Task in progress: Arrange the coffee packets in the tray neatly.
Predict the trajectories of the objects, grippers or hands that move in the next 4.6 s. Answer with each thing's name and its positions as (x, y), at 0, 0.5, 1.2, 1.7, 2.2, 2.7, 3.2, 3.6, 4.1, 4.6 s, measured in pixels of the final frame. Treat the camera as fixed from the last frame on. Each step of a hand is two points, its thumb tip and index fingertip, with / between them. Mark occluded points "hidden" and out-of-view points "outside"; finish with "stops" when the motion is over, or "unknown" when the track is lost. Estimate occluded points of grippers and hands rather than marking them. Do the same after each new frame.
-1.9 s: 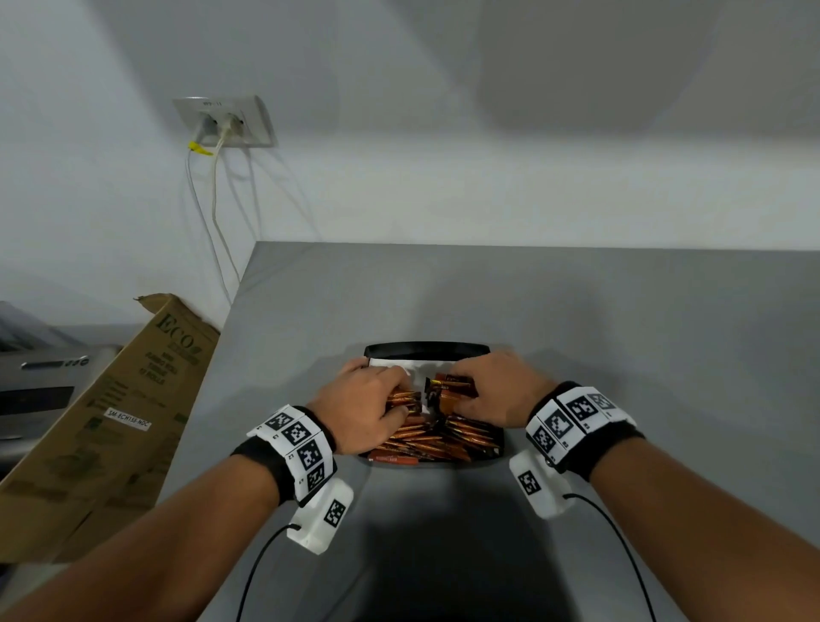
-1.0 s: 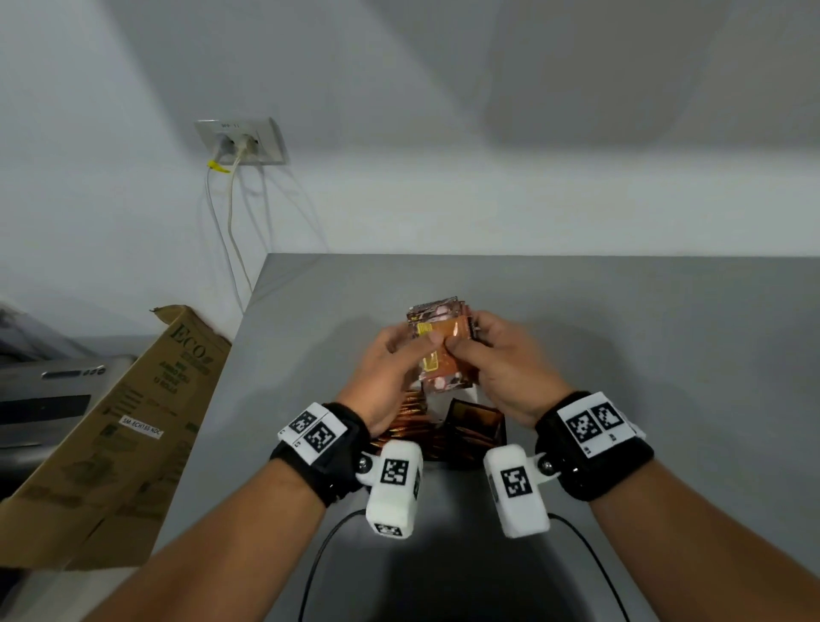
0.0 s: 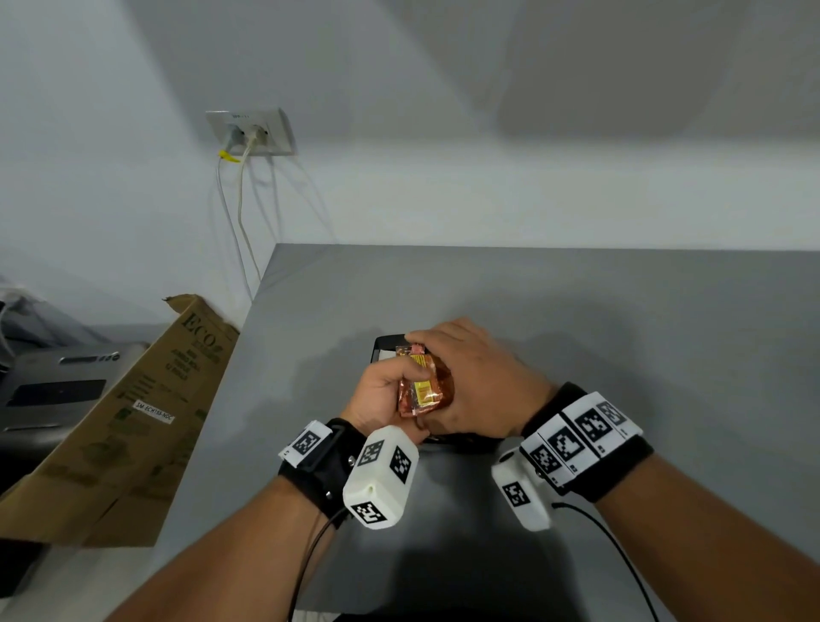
stack of orange coffee packets: (423, 381) (416, 361) (410, 354) (417, 354) (413, 348) (414, 353) (412, 333) (416, 343) (412, 346) (424, 341)
left hand: (432, 376)/(449, 354) (437, 352)/(437, 335) (431, 367)/(431, 340) (422, 358)/(413, 324) (412, 343)/(400, 318) (409, 359)/(411, 322) (418, 347)/(398, 311) (397, 338)/(400, 316) (411, 339)/(393, 307) (407, 363)/(411, 324)
right hand: (415, 424)/(404, 334) (436, 369)/(434, 334) (432, 355)/(438, 315) (435, 353)/(425, 339) (441, 343)/(436, 335) (443, 342)/(442, 331) (439, 322)/(437, 317) (454, 327)/(463, 303) (419, 355)/(413, 338) (440, 321)/(428, 306)

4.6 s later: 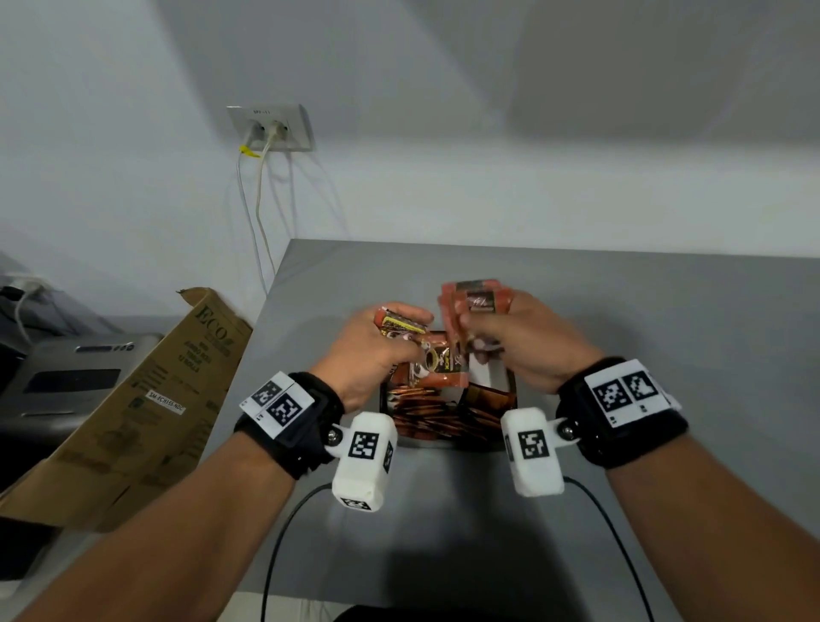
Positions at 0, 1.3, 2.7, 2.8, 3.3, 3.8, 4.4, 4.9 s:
stack of orange coffee packets: (442, 337) (426, 343) (430, 339) (440, 338) (451, 330) (454, 330) (434, 332) (436, 339)
left hand: (424, 360)/(429, 321) (409, 317)/(406, 298) (422, 347)/(413, 308) (423, 353)/(425, 325) (410, 340)/(424, 317) (419, 328)/(423, 336) (401, 317)/(410, 306) (406, 327)/(439, 322)
right hand: (459, 318)/(446, 303) (438, 337)/(420, 326) (447, 333)/(435, 320) (451, 324)/(439, 309) (474, 312)/(460, 304) (459, 316)/(454, 301) (452, 325)/(439, 312) (446, 333)/(426, 319)

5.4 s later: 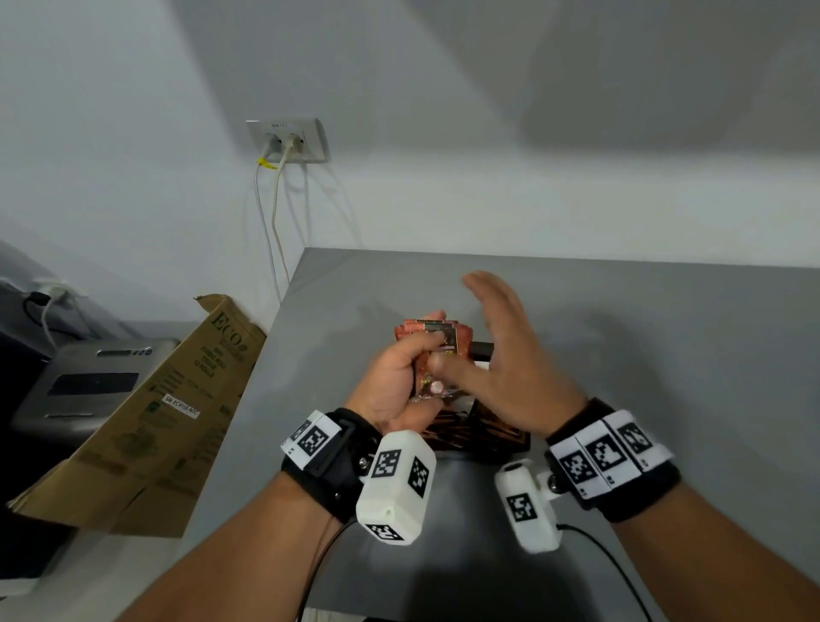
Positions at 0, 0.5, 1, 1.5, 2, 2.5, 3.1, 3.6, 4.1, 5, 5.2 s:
stack of orange coffee packets: (434, 355) (443, 372) (428, 361) (386, 357) (384, 362) (414, 361) (361, 341) (358, 356) (372, 357) (374, 364) (396, 352)
orange coffee packet: hidden hidden hidden (492, 336) (495, 352) stops
left hand: (449, 338)/(465, 329) (461, 346)/(462, 313) (449, 360)/(450, 310) (398, 344)/(403, 321) (393, 355)/(404, 330) (433, 369)/(428, 320) (387, 328)/(369, 303) (379, 348)/(367, 322) (385, 361)/(380, 325) (387, 370)/(383, 330) (418, 368)/(401, 316)
right hand: (427, 358)/(457, 280) (424, 418)/(410, 337) (449, 342)/(435, 317) (515, 327)/(505, 328) (512, 345)/(505, 348) (466, 324)/(459, 313) (472, 322)/(464, 327) (474, 338)/(465, 342) (475, 327)/(472, 324) (470, 331)/(468, 327) (421, 329)/(414, 320)

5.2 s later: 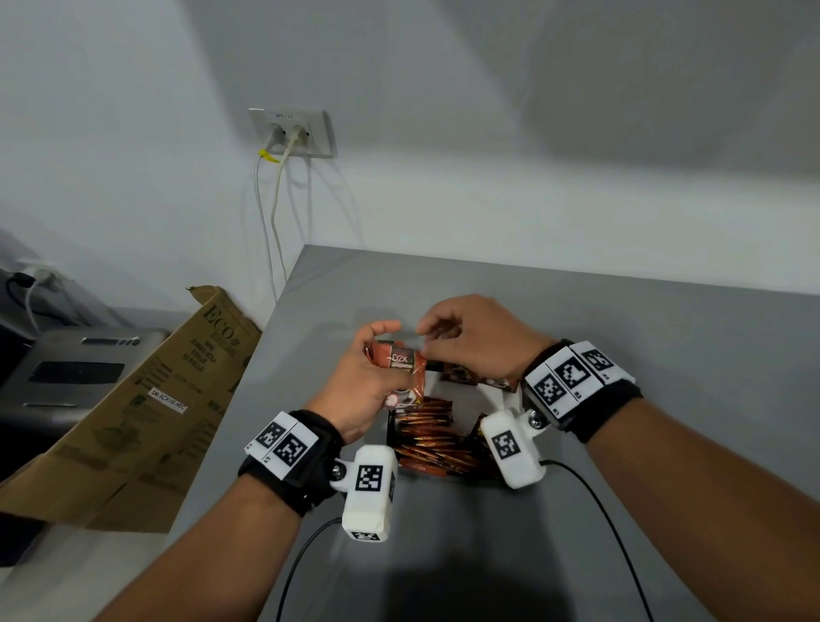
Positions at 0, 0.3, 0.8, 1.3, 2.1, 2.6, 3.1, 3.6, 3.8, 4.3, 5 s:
stack of orange coffee packets: (397, 369) (368, 352) (318, 382) (328, 380) (343, 383) (361, 384) (400, 352) (380, 378) (380, 382) (427, 368) (365, 367)
orange coffee packet: hidden (406, 343) (411, 362) (410, 359) (422, 365) stops
orange coffee packet: hidden hidden hidden hidden hidden hidden (456, 352) (504, 373) (504, 373) hidden hidden
left hand: (420, 389)/(404, 330) (401, 360)/(380, 319) (340, 376)/(329, 349) (345, 380)/(343, 352) (356, 384)/(358, 355) (376, 387)/(371, 350) (436, 366)/(419, 328) (399, 378)/(396, 349) (399, 381)/(397, 353) (447, 394)/(438, 343) (391, 371)/(384, 346)
right hand: (425, 347)/(418, 337) (420, 331)/(417, 329) (437, 352)/(429, 358) (435, 349)/(428, 352) (479, 349)/(469, 351) (467, 340)/(461, 332) (472, 338)/(466, 331) (515, 365)/(507, 365) (516, 363)/(509, 363) (457, 354)/(455, 347) (471, 360)/(458, 361)

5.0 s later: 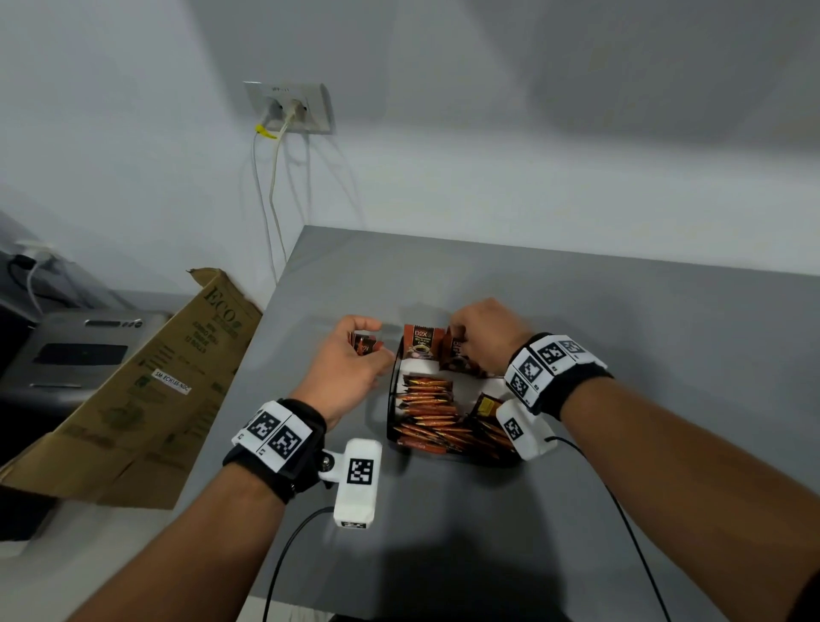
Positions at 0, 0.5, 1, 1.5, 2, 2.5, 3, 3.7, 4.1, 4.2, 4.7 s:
stack of orange coffee packets: (365, 346) (360, 349) (358, 353) (398, 325) (330, 341) (343, 348) (386, 324) (388, 368) (423, 358) (428, 350) (414, 346)
orange coffee packet: hidden hidden hidden (413, 325) (416, 343) (417, 344) (424, 344) (424, 344) (424, 344) hidden hidden
orange coffee packet: hidden hidden hidden hidden hidden hidden (464, 308) (504, 362) stops
left hand: (391, 351)/(384, 325) (386, 356)/(379, 328) (382, 362)/(378, 333) (433, 349)/(418, 305) (360, 340)/(349, 322) (358, 356)/(358, 331) (423, 334)/(409, 305) (395, 368)/(397, 346) (417, 366)/(421, 348) (433, 364)/(434, 346) (368, 371)/(367, 359)
right hand: (472, 340)/(459, 342) (464, 335)/(462, 335) (466, 334)/(461, 329) (426, 325)/(416, 314) (439, 328)/(425, 333) (440, 332)/(430, 332) (478, 305)/(470, 297) (508, 354)/(502, 352) (472, 345)/(473, 335) (448, 350)/(444, 342) (438, 339)/(422, 345)

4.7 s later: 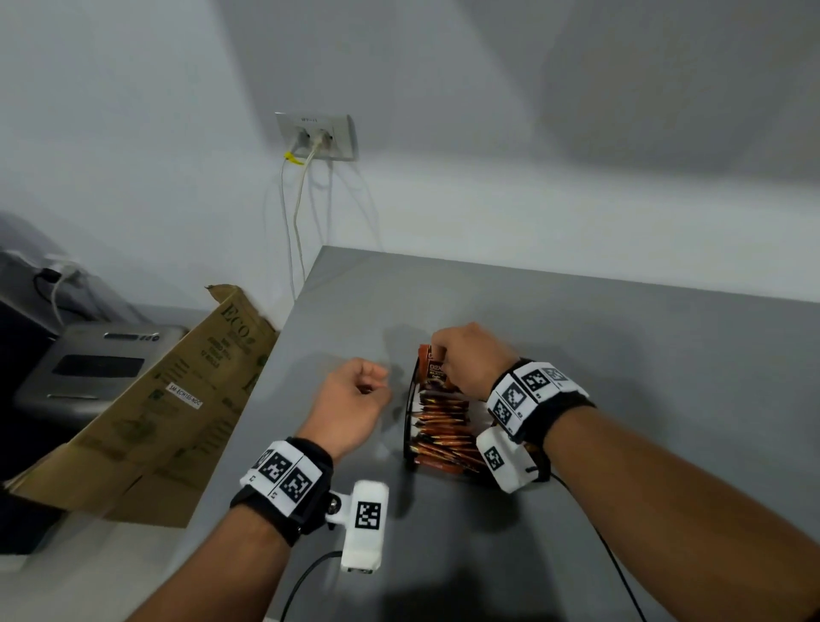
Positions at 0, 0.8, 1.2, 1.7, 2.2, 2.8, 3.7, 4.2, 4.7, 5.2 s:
small bunch of orange coffee packets: hidden (435, 400) (434, 398) (445, 382) (439, 357) (450, 366) (462, 373) (465, 364) (463, 361) (454, 372)
left hand: (387, 388)/(386, 377) (427, 397)/(407, 390) (427, 404)/(410, 396) (432, 398)/(411, 392) (453, 329)/(442, 327) (448, 362)/(437, 344) (436, 363)/(443, 364) (457, 364)/(442, 344) (449, 353)/(440, 339) (468, 369)/(469, 346)
right hand: (455, 359)/(439, 364) (443, 397)/(441, 395) (435, 400)/(442, 391) (455, 371)/(457, 385) (439, 361)/(437, 363) (473, 340)/(460, 340) (474, 372)/(460, 364) (472, 358)/(466, 348) (478, 377)/(465, 347) (453, 420)/(449, 322)

